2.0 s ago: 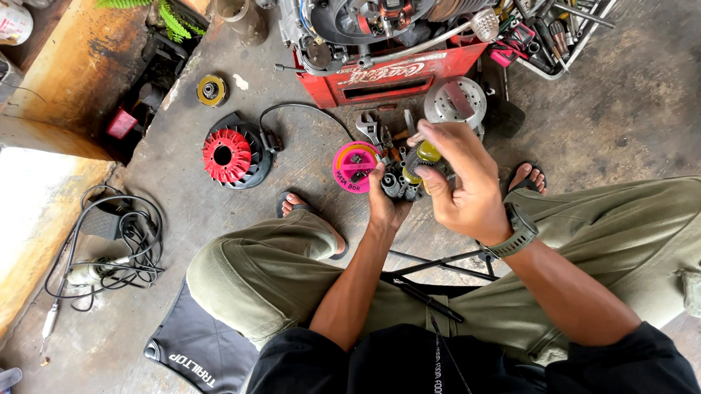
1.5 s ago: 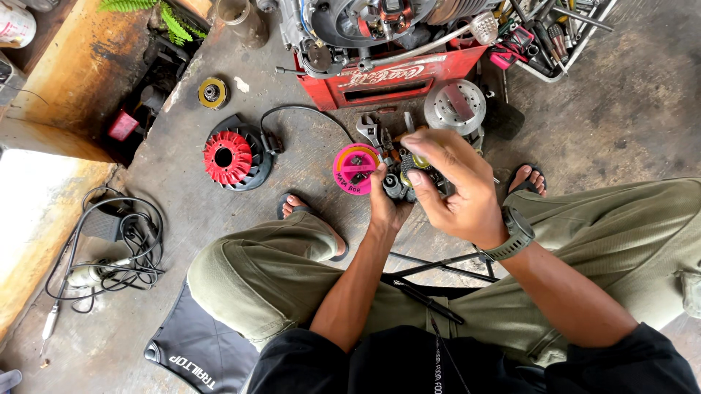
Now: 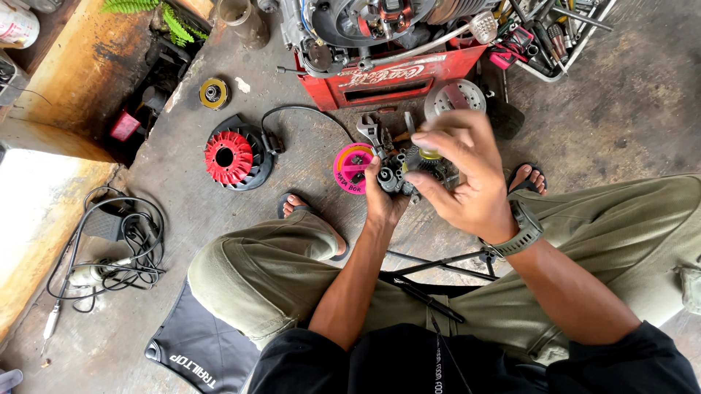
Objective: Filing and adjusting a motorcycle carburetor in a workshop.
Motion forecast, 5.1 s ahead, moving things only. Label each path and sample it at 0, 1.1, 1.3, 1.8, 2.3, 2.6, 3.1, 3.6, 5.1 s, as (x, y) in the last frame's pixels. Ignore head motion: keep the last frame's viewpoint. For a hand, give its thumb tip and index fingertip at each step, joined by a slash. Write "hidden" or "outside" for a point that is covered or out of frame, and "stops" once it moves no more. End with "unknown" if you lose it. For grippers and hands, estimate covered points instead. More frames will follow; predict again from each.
right hand: (419, 162)/(415, 133) (418, 164)/(417, 129) (414, 168)/(414, 139) (431, 161)/(416, 133) (413, 174)/(417, 136) (419, 165)/(422, 126) (431, 166)/(420, 136) (428, 155)/(427, 118) (424, 159)/(443, 111)

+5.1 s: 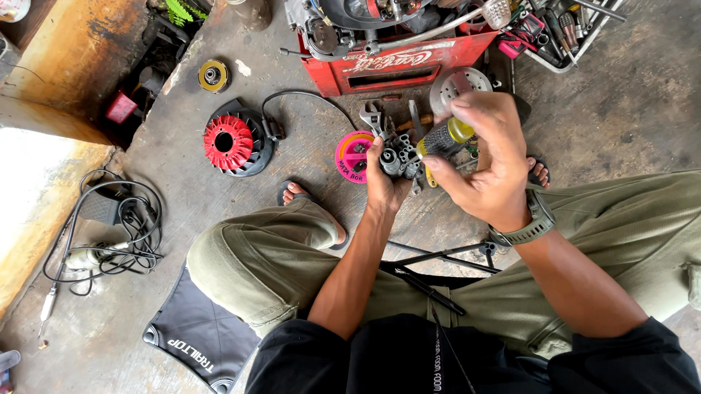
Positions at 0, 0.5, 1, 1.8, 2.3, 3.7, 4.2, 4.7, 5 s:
grey metal carburetor body: (401, 154) (403, 153) (395, 146) stops
yellow and black screwdriver: (442, 137) (481, 132) (419, 163) (418, 165) (416, 165) (416, 164) (415, 161) (414, 165) (417, 160)
right hand: (437, 148)/(461, 97) (483, 141)/(499, 101) (397, 167)/(401, 157) (401, 164)/(399, 162) (401, 166)/(399, 162) (400, 166)/(398, 160) (398, 165)/(399, 159) (397, 164)/(397, 159) (397, 163)/(403, 156)

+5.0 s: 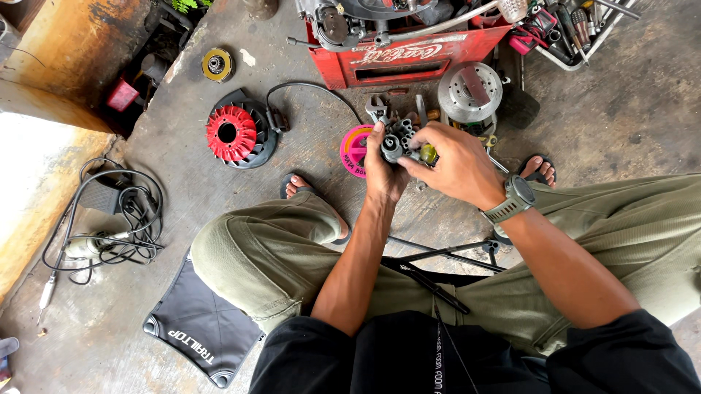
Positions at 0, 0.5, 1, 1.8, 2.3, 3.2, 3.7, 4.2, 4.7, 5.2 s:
grey metal carburetor body: (402, 138) (388, 132) (325, 131) (346, 131) (387, 137) (392, 151) (365, 137) (338, 132) (330, 133) (305, 138)
yellow and black screwdriver: (428, 154) (442, 141) (391, 135) (411, 116) (416, 162) (454, 142) (471, 163) (469, 168) (454, 159) (391, 139)
small silver carburetor cover: (392, 146) (376, 138) (313, 138) (333, 140) (391, 151) (408, 132) (428, 130) (447, 132) (421, 127) (372, 141)
left hand: (378, 120)/(401, 118) (359, 115)/(380, 111) (291, 123)/(310, 119) (310, 121)/(333, 108) (355, 124)/(393, 110) (348, 120)/(399, 111) (315, 119)/(359, 105) (293, 119)/(328, 105) (284, 124)/(319, 106) (266, 135)/(295, 113)
right hand: (408, 157)/(413, 150) (420, 139)/(412, 134) (381, 144)/(381, 139) (392, 120)/(393, 116) (389, 166)/(386, 144) (425, 143)/(417, 122) (453, 133)/(431, 115) (467, 124)/(436, 109) (436, 129)/(423, 118) (378, 145)/(379, 133)

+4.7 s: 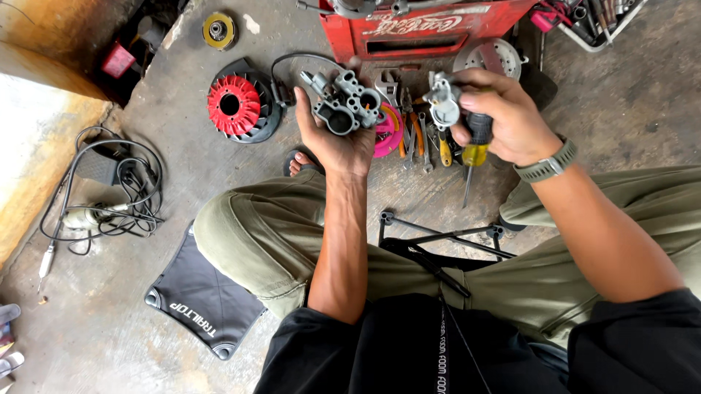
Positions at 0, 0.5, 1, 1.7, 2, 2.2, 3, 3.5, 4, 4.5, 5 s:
grey metal carburetor body: (346, 104) (318, 110) (334, 112) (349, 116) (355, 112) (370, 113) (391, 114) (390, 114) (394, 122) (399, 126) (400, 120)
yellow and black screwdriver: (476, 137) (403, 116) (410, 118) (427, 123) (438, 126) (508, 115) (440, 148) (414, 176) (451, 161) (497, 145) (475, 180)
small silver carburetor cover: (442, 102) (383, 117) hidden hidden hidden hidden hidden hidden hidden hidden hidden
left hand: (297, 93)/(335, 75) (277, 104)/(309, 81) (283, 99)/(326, 76) (290, 94)/(347, 76) (294, 86)/(354, 70) (315, 83)/(368, 73) (357, 77)/(387, 82) (351, 91)/(390, 78) (352, 94)/(404, 86) (359, 95)/(404, 93) (363, 94)/(403, 89)
right hand: (459, 104)/(445, 92) (389, 122)/(390, 109) (372, 129)/(364, 110) (375, 112)/(386, 121) (416, 117)/(402, 94) (412, 142)/(368, 131) (426, 167)/(387, 137) (414, 183)/(381, 140) (420, 176)/(419, 165) (457, 133)/(456, 119) (425, 178)/(401, 142)

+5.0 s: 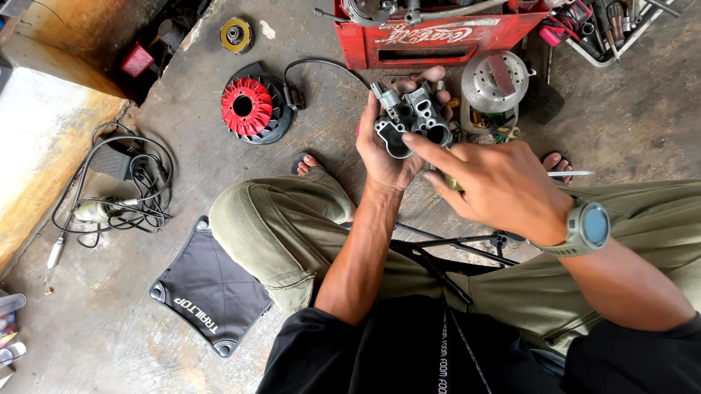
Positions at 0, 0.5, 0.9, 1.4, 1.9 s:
grey metal carburetor body: (411, 119) (424, 121) (427, 123) (426, 126) (418, 126)
yellow and black screwdriver: (482, 178) (553, 181) (541, 190) (527, 192) (454, 195)
left hand: (376, 94)/(415, 90) (391, 100)/(428, 96) (394, 102)/(430, 97) (392, 101)/(428, 99) (379, 102)/(418, 96)
right hand: (433, 176)/(411, 140) (442, 168)/(406, 136) (440, 174)/(412, 144) (427, 182)/(412, 157) (430, 207)/(425, 195)

